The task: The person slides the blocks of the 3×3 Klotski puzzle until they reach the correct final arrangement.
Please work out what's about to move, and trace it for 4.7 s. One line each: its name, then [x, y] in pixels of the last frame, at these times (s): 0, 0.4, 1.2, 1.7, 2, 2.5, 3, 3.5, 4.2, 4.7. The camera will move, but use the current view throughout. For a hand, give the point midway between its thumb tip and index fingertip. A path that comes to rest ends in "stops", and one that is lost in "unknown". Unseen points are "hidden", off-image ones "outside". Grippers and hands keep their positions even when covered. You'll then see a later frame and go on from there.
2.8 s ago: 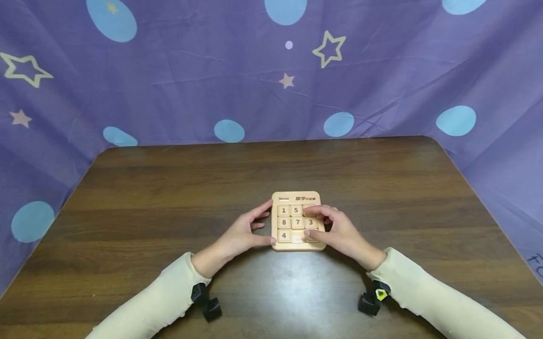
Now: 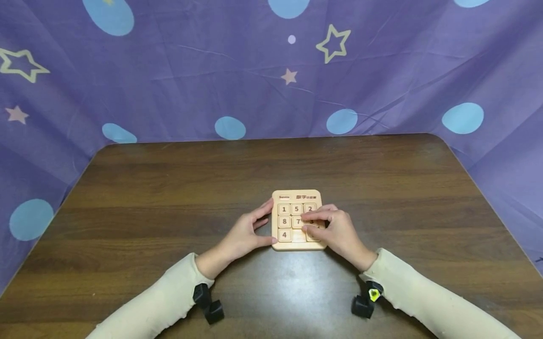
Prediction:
wooden number 7 tile: [298, 222] [298, 223] [298, 225] [297, 229] [298, 229] [297, 233] stops
right hand: [296, 224] [296, 224] [296, 224] [296, 227] [295, 229] [295, 231] [296, 232] [295, 230] [288, 220] [281, 222]

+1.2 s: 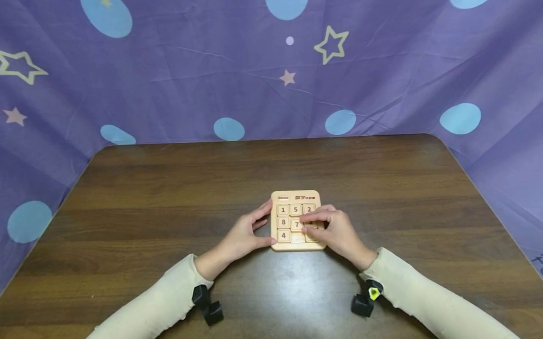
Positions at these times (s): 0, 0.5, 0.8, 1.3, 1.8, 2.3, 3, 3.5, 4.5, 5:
wooden number 7 tile: [297, 225] [297, 229] [297, 230] [296, 233] stops
right hand: [295, 225] [295, 228] [294, 230] [295, 232] [296, 233] [295, 231] [287, 221] [280, 222] [272, 223] [271, 221]

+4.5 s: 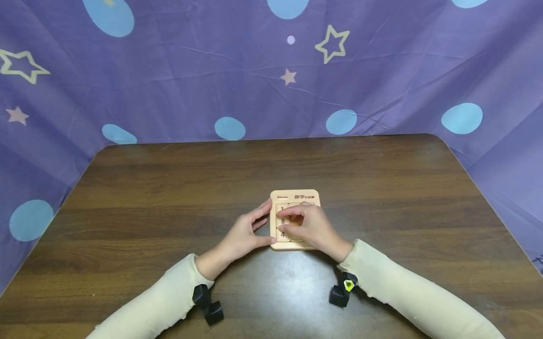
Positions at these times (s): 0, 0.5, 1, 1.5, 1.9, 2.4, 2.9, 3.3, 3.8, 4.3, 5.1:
wooden number 8 tile: [283, 221] [282, 221] [283, 222] [284, 221] [285, 221] [289, 222] [295, 222] [298, 222] [297, 222] hidden hidden
right hand: [273, 222] [272, 220] [271, 220] [271, 221] [273, 221] [276, 222] [283, 222] [286, 222] [286, 225] [283, 233] [283, 236]

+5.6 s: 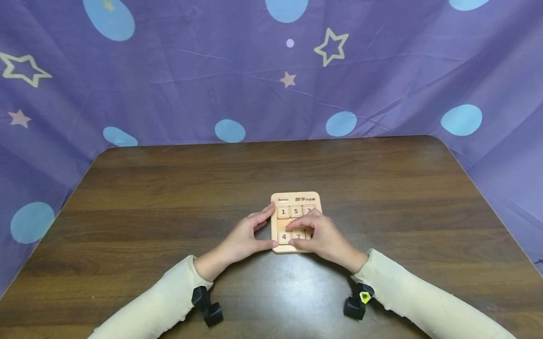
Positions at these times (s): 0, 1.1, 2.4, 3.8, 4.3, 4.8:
wooden number 4 tile: [284, 237] [283, 229] [284, 224] stops
right hand: [282, 237] [281, 229] [281, 224] [296, 234] [300, 238] [300, 238]

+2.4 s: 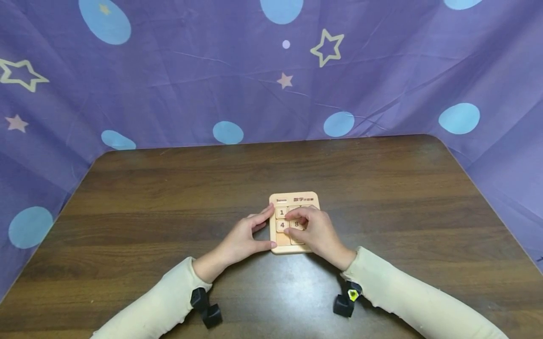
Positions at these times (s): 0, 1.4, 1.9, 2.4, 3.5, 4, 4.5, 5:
wooden number 7 tile: [297, 237] [297, 237] [298, 238] [297, 238] [287, 239] stops
right hand: [280, 225] [295, 235] [299, 239] [299, 239] [289, 238] [286, 238] [292, 233] [296, 228]

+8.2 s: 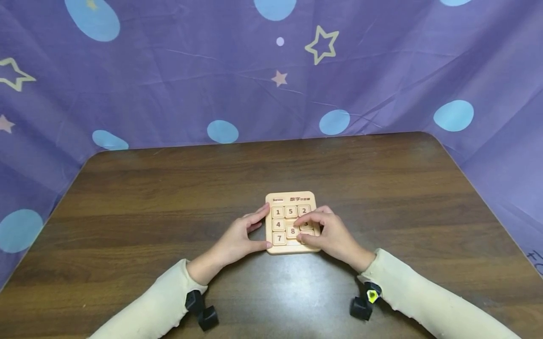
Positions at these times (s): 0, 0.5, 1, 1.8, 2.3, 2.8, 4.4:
wooden number 5 tile: [290, 211] [290, 211] [290, 211] [290, 211] [291, 212] [290, 212] [291, 223]
right hand: [290, 232] [290, 236] [290, 239] [293, 224] [291, 215] [290, 213] [291, 226]

